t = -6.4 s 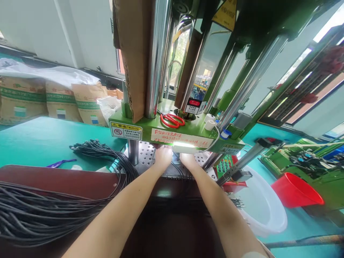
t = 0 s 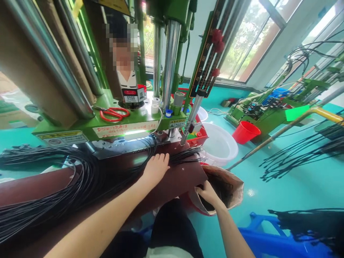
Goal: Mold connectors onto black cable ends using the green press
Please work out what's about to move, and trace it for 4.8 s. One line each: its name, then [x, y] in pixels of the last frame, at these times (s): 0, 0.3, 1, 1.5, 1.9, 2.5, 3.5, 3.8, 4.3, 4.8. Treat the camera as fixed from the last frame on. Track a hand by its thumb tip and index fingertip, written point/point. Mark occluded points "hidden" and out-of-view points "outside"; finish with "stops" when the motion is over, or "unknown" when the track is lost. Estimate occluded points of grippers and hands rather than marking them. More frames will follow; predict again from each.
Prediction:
slotted metal connector fixture bar: hidden hidden hidden hidden hidden hidden [148, 151] [173, 155] [182, 156] [181, 156]
bunch of black cables with connectors: hidden hidden [181, 153] [176, 148] [182, 178] [180, 185] [160, 171] [163, 172] [179, 172] [178, 171]
left hand: [167, 167]/[168, 158] [165, 159]/[166, 160] [166, 161]/[164, 160] [165, 156]/[163, 156] [173, 230]/[174, 219] [185, 181]/[186, 189] [165, 162]/[166, 166] [172, 166]/[170, 170] [188, 172]/[183, 174] [187, 172]/[183, 175]
right hand: [197, 187]/[195, 178] [203, 189]/[199, 177] [185, 160]/[182, 154] [187, 152]/[182, 149] [174, 188]/[159, 188] [174, 163]/[162, 161] [170, 153]/[166, 151] [184, 168]/[181, 165] [191, 165]/[185, 160] [189, 167]/[184, 161]

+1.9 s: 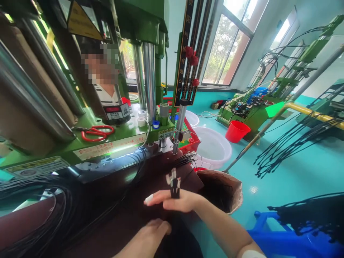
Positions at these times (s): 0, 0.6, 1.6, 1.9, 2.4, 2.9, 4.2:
slotted metal connector fixture bar: hidden hidden [139, 165] [165, 166] [174, 165] [173, 165] [171, 165]
bunch of black cables with connectors: [174, 189] [172, 198] [152, 185] [155, 186] [172, 183] [171, 182] [164, 190]
left hand: [170, 249]/[170, 236] [177, 192]/[180, 200] [156, 174]/[158, 179] [164, 177]/[162, 182] [181, 181]/[177, 185] [180, 182]/[177, 186] [168, 172]/[168, 178]
right hand: [164, 202]/[149, 205] [163, 175]/[152, 174] [162, 164]/[158, 162] [178, 178]/[174, 175] [183, 174]/[178, 169] [181, 176]/[177, 170] [181, 177]/[177, 172]

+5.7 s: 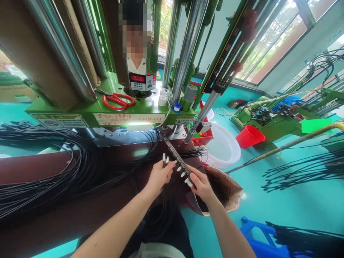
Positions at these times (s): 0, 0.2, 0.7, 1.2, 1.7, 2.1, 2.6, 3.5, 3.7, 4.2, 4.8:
slotted metal connector fixture bar: [179, 160] [178, 160] [179, 158] [176, 160] [173, 162] [173, 162] [171, 164] [163, 152] [151, 149] [154, 147] [154, 147]
bunch of black cables with connectors: [170, 181] [170, 181] [170, 180] [168, 182] [166, 185] [166, 186] [164, 187] [170, 175] [161, 169] [163, 167] [163, 166]
left hand: [176, 161]/[172, 166] [176, 161]/[172, 166] [162, 155]/[167, 157] [171, 159]/[166, 165] [169, 159]/[164, 165] [167, 156]/[164, 168] [165, 157]/[156, 169] [153, 176]/[152, 181] [143, 172]/[143, 176] [138, 146]/[138, 147] [138, 150]/[138, 150]
right hand: [189, 172]/[184, 166] [189, 173]/[183, 167] [190, 172]/[185, 165] [189, 173]/[183, 167] [187, 176]/[181, 168] [188, 174]/[182, 168] [187, 177]/[180, 169] [180, 154]/[174, 151] [171, 146]/[163, 147] [169, 140]/[166, 141] [170, 141]/[166, 142]

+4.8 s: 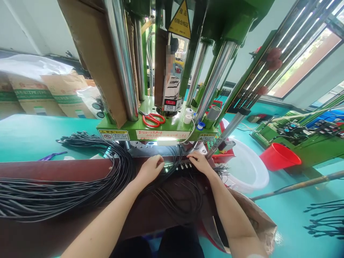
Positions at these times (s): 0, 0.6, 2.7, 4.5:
bunch of black cables with connectors: [185, 183] [185, 184] [177, 183] hidden
left hand: [163, 163]/[163, 164] [163, 164]/[163, 164] [163, 163]/[164, 165] [178, 140]/[185, 141]

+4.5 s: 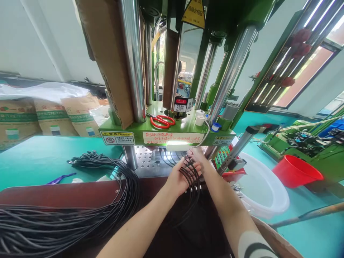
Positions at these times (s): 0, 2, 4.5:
bunch of black cables with connectors: hidden [193, 216] [183, 174]
left hand: [186, 160]/[193, 160] [138, 185]/[137, 185] [165, 153]/[165, 149]
right hand: [189, 143]/[187, 147] [204, 183]/[196, 181] [184, 153]/[183, 153]

